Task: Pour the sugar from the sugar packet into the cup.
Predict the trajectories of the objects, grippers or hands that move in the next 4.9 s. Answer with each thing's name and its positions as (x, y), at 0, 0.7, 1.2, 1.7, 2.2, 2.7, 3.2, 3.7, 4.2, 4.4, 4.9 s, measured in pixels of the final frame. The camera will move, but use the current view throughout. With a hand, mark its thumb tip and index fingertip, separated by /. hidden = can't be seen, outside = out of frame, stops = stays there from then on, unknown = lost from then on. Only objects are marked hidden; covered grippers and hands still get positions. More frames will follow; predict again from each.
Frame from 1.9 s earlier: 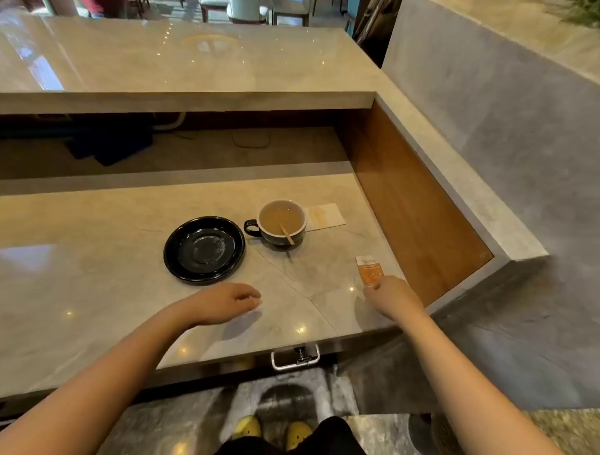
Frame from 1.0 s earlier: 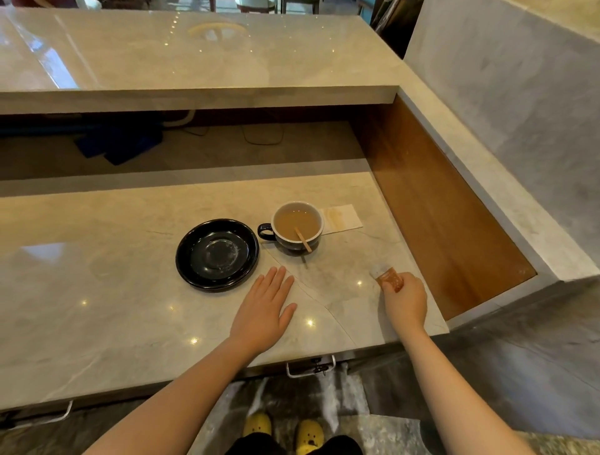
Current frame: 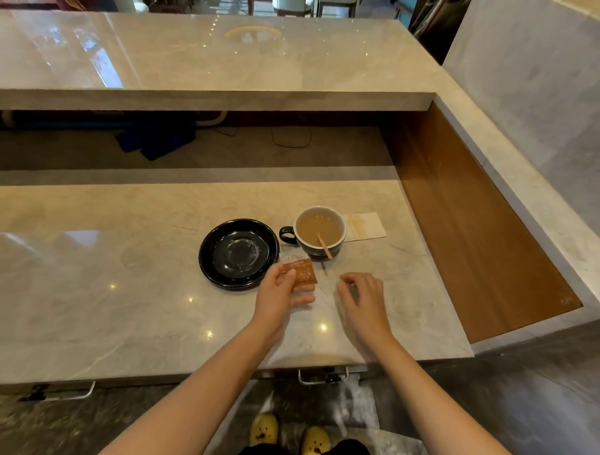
orange and white sugar packet: (300, 273) (297, 223) (300, 226) (305, 223) (311, 217) (309, 212) stops
left hand: (293, 271)/(301, 269) (286, 220)/(292, 217) (297, 230)/(299, 217) (299, 220)/(301, 208) (310, 215)/(313, 200) (307, 216)/(305, 206) (304, 213)/(305, 203) (305, 214)/(306, 201) (304, 211)/(303, 196) (307, 211)/(307, 194) (305, 212)/(305, 201)
right hand: (340, 283)/(339, 276) (347, 292)/(352, 271) (348, 292)/(352, 272) (350, 288)/(352, 271) (324, 207)/(319, 200) (324, 204)/(319, 202) stops

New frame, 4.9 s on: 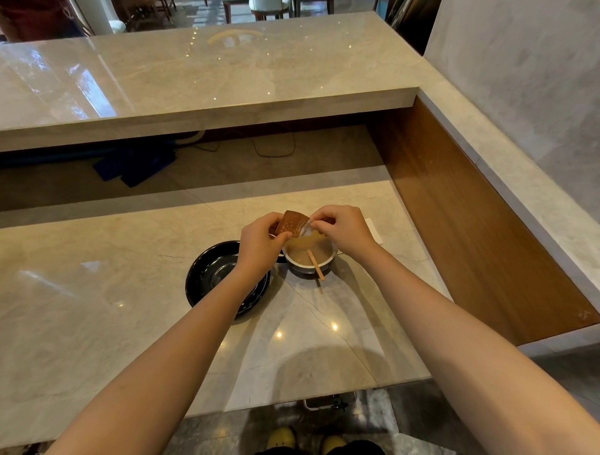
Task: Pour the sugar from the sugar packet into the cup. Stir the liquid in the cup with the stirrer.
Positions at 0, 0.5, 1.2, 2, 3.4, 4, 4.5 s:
orange and white sugar packet: (294, 224) (294, 224) (294, 227) (289, 222) (401, 296) (401, 294) (395, 295)
left hand: (292, 231)/(290, 218) (294, 231)/(291, 217) (295, 232)/(292, 219) (290, 226)/(286, 213) (294, 311)/(297, 302) (308, 313)/(293, 281) (308, 313)/(292, 281)
right hand: (312, 221)/(307, 222) (311, 221)/(306, 221) (311, 222)/(305, 222) (303, 224)/(303, 217) (402, 288)/(409, 292) (408, 285)/(413, 278) (315, 279)/(307, 263)

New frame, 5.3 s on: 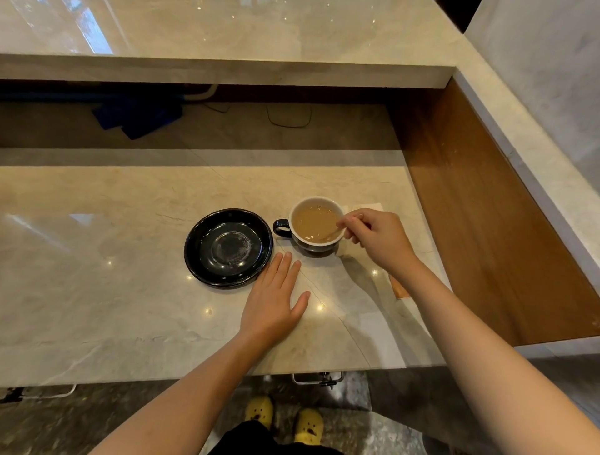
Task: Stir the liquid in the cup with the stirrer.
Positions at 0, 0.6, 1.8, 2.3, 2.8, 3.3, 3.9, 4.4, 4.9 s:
wooden stirrer: (335, 232) (327, 230) (347, 226) (334, 222) (348, 224) (349, 207) (357, 207) (400, 211) (375, 223)
right hand: (347, 216)/(337, 222) (342, 219)/(331, 222) (366, 207)/(352, 214) (351, 212)/(340, 213) (364, 207)/(351, 214) (361, 190)/(354, 190) (375, 192)/(365, 194) (416, 217)/(412, 208) (386, 235)/(386, 225)

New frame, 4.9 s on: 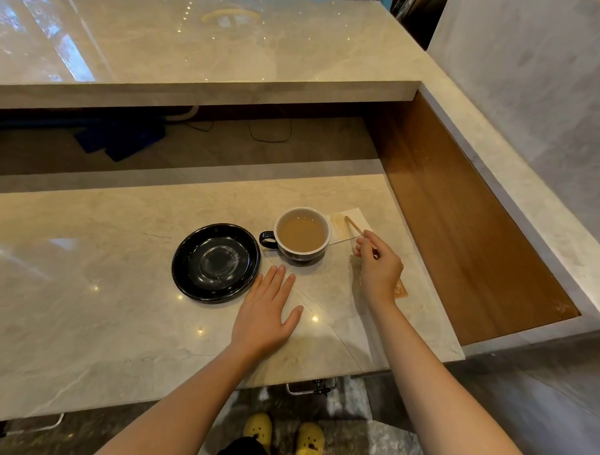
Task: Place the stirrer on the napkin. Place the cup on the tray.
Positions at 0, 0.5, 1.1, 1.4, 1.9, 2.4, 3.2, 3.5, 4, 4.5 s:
wooden stirrer: (357, 229) (349, 235) (346, 242) (346, 244) (347, 251) stops
black cup with white interior: (302, 235) (302, 235) (302, 235) (302, 235) (302, 235) (302, 235) (302, 234) (292, 237) (243, 234) (217, 248)
left hand: (301, 304)/(292, 267) (301, 303)/(292, 267) (301, 304)/(292, 269) (300, 303)/(291, 268) (280, 278)/(282, 258) (272, 236)/(274, 232) (272, 235)/(267, 244) (259, 235)/(255, 244) (208, 236)/(202, 244) (182, 252)/(176, 261)
right hand: (368, 240)/(368, 230) (360, 249)/(360, 242) (357, 261)/(356, 264) (354, 264)/(356, 263) (305, 300)/(321, 270) stops

